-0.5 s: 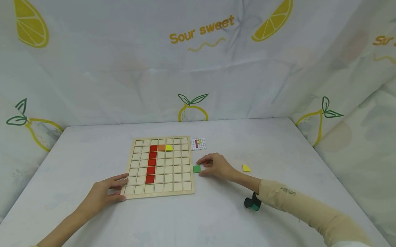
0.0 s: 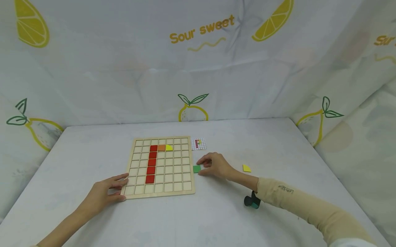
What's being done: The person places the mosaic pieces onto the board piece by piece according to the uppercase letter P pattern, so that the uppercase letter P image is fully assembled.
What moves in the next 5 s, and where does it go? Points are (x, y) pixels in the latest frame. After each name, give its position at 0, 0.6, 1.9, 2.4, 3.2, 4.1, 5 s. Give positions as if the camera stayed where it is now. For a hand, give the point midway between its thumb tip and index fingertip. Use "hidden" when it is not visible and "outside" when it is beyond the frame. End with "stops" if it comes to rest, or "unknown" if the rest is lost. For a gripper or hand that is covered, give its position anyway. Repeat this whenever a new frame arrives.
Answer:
green square tile: (197, 169) (197, 168) (199, 162) (199, 158) (184, 155) (164, 158) (163, 161)
right hand: (202, 170) (201, 169) (205, 164) (205, 159) (190, 156) (169, 158) (168, 161)

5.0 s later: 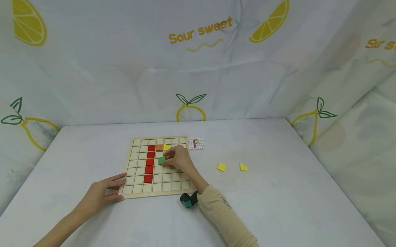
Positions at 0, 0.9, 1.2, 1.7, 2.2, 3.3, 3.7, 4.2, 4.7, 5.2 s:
right hand: (166, 161) (166, 162) (165, 162) (168, 159) (196, 152) (240, 160) (251, 164) (248, 169) stops

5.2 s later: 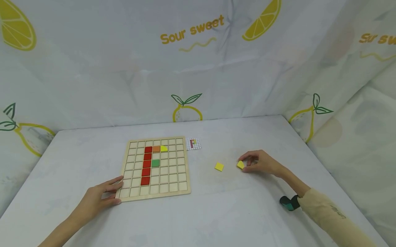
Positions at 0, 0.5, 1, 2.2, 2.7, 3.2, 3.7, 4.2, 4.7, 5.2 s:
yellow quarter-circle tile: (241, 165) (241, 160) (231, 156) (188, 155) (171, 157) (166, 160) stops
right hand: (246, 166) (247, 161) (238, 158) (193, 156) (176, 159) (169, 162) (169, 162) (168, 163) (168, 163) (179, 158)

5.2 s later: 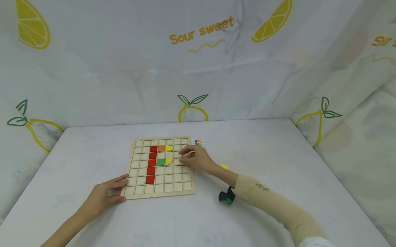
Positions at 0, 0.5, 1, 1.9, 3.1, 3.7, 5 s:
yellow square tile: (224, 167) (224, 167) (224, 168) (222, 164) (220, 157) (205, 152) (176, 153)
right hand: (184, 158) (212, 157) (230, 164) (231, 165) (228, 157) (213, 152) (183, 153)

